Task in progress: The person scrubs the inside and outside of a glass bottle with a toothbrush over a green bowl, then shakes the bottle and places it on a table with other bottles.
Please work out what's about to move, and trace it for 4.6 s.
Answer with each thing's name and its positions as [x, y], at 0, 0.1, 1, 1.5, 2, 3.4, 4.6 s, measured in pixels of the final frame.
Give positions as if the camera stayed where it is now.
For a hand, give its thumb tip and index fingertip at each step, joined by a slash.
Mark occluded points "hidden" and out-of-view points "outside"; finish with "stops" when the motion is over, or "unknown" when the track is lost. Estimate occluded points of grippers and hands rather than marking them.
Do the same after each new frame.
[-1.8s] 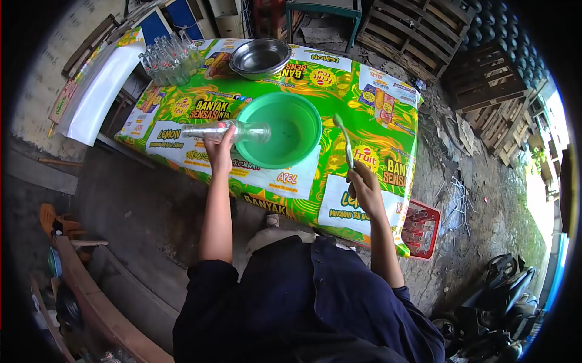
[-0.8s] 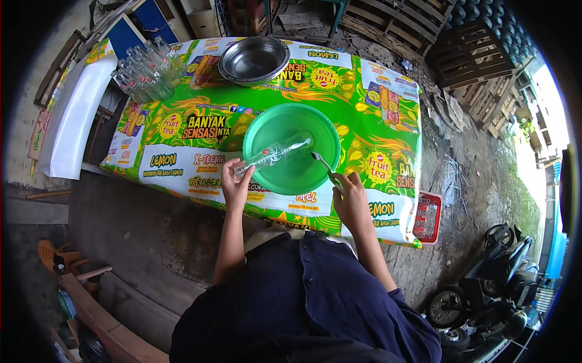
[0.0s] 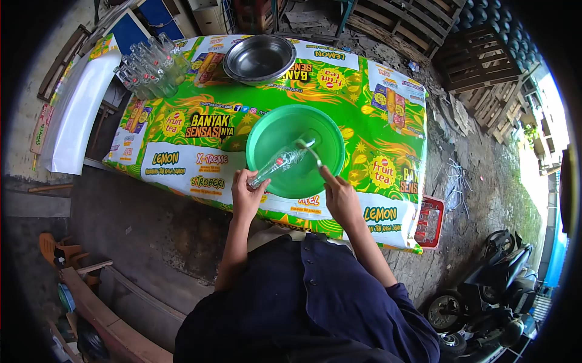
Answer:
green and white toothbrush: [317, 162] [333, 155] [308, 160] [307, 166] [334, 157] [323, 160] [332, 150]
right hand: [328, 185]/[325, 166] [336, 177]/[333, 158] [320, 182]/[314, 162] [323, 189]/[316, 171] [339, 177]/[336, 160] [330, 182]/[326, 167] [336, 170]/[333, 155]

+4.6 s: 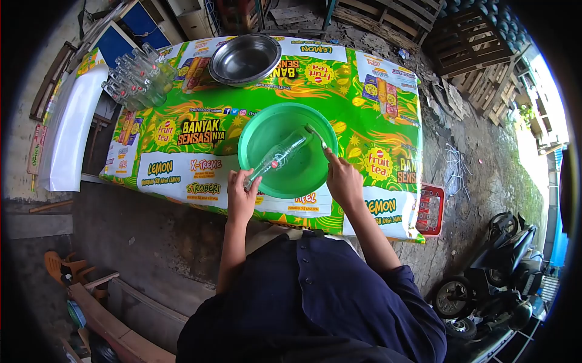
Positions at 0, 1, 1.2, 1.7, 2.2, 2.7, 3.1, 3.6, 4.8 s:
green and white toothbrush: [324, 146] [292, 166] [317, 145] [290, 168] [318, 169] [313, 147] [316, 144] [314, 173] [316, 171]
left hand: [260, 178]/[252, 171] [258, 181]/[250, 171] [259, 182]/[250, 172] [256, 178]/[248, 172] [252, 175]/[246, 175] [252, 173]/[247, 174] [254, 175]/[248, 175] [250, 175]/[247, 176] [252, 177]/[243, 179]
right hand: [330, 167]/[326, 151] [308, 186]/[301, 168] [322, 164]/[318, 147] [307, 189]/[297, 172] [326, 185]/[322, 173] [320, 169]/[315, 153] [326, 167]/[320, 147] [325, 194]/[320, 178] [326, 191]/[320, 176]

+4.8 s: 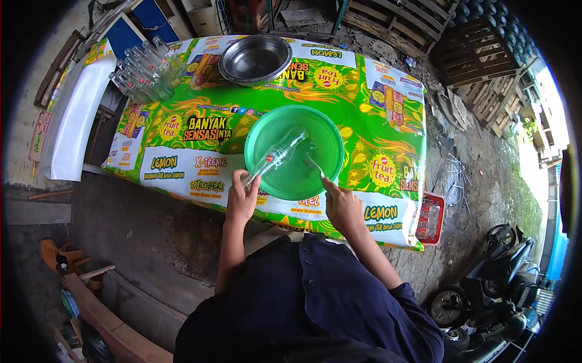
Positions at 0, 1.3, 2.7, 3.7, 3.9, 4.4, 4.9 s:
green and white toothbrush: [322, 174] [334, 168] [292, 175] [303, 157] [312, 153] [311, 154] [299, 166]
right hand: [331, 195]/[325, 180] [338, 189]/[336, 173] [308, 200]/[301, 181] [314, 182]/[309, 164] [325, 179]/[316, 160] [320, 178]/[316, 161] [310, 191]/[305, 173]

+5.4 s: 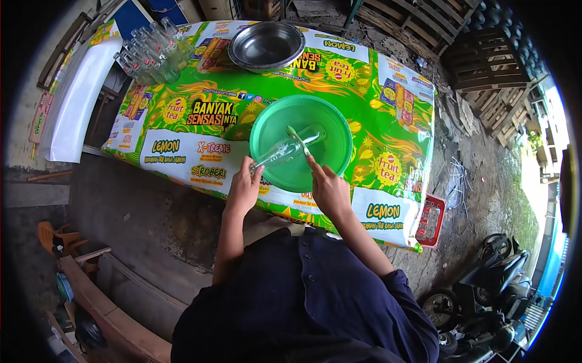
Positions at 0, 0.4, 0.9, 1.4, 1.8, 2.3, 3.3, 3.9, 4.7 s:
green and white toothbrush: [305, 150] [305, 151] [303, 145] [324, 164] [309, 160] [314, 171] [301, 167] [327, 146] [301, 168]
left hand: [263, 166]/[254, 167] [262, 164]/[253, 165] [255, 159]/[251, 165] [263, 166]/[257, 164] [263, 164]/[257, 165] [262, 162]/[255, 161] [257, 162]/[250, 172] [259, 165]/[252, 167] [250, 160]/[247, 181]
right hand: [316, 176]/[310, 157] [316, 180]/[311, 159] [316, 177]/[309, 154] [333, 192]/[328, 174] [320, 190]/[315, 170] [322, 198]/[318, 179] [315, 192]/[310, 173] [331, 172]/[329, 155] [311, 198]/[307, 178]

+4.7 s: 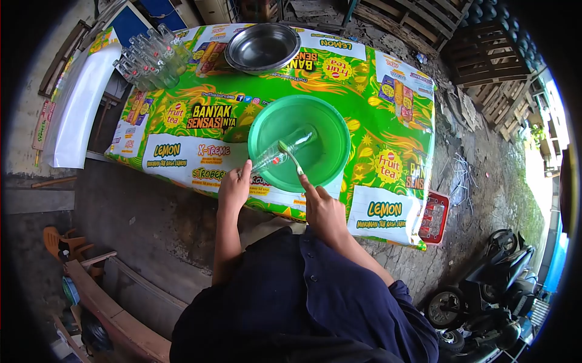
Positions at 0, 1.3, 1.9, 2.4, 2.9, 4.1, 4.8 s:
clear glass bottle: [283, 152] [291, 113] [284, 124] [281, 141] [283, 151] [286, 152] [288, 153]
green and white toothbrush: [298, 168] [328, 54] [358, 79] [335, 161] [312, 158] [323, 150] [308, 161]
left hand: [248, 161]/[246, 182] [292, 107]/[272, 87] [264, 167]/[256, 148] [263, 165]/[252, 150] [273, 163]/[260, 144] [274, 169]/[266, 150] [274, 167]/[258, 146]
right hand: [309, 197]/[304, 177] [286, 108]/[304, 91] [328, 110]/[337, 113] [342, 175]/[344, 181] [321, 179]/[322, 165] [330, 175]/[329, 157] [321, 191]/[318, 170]

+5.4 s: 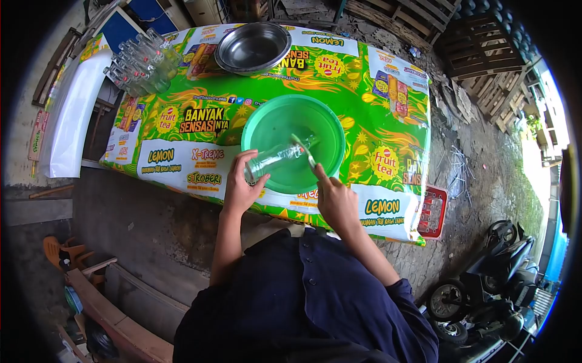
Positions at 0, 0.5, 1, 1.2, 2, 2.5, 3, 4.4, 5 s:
green and white toothbrush: [310, 158] [302, 161] [310, 155] [316, 151] [322, 151] [306, 162] [306, 163] [319, 153] [309, 159]
right hand: [320, 186]/[319, 166] [315, 188]/[313, 170] [320, 179]/[318, 162] [324, 173]/[322, 159] [328, 171]/[326, 156] [320, 188]/[316, 169] [320, 190]/[316, 171] [329, 174]/[326, 160] [321, 184]/[317, 167]

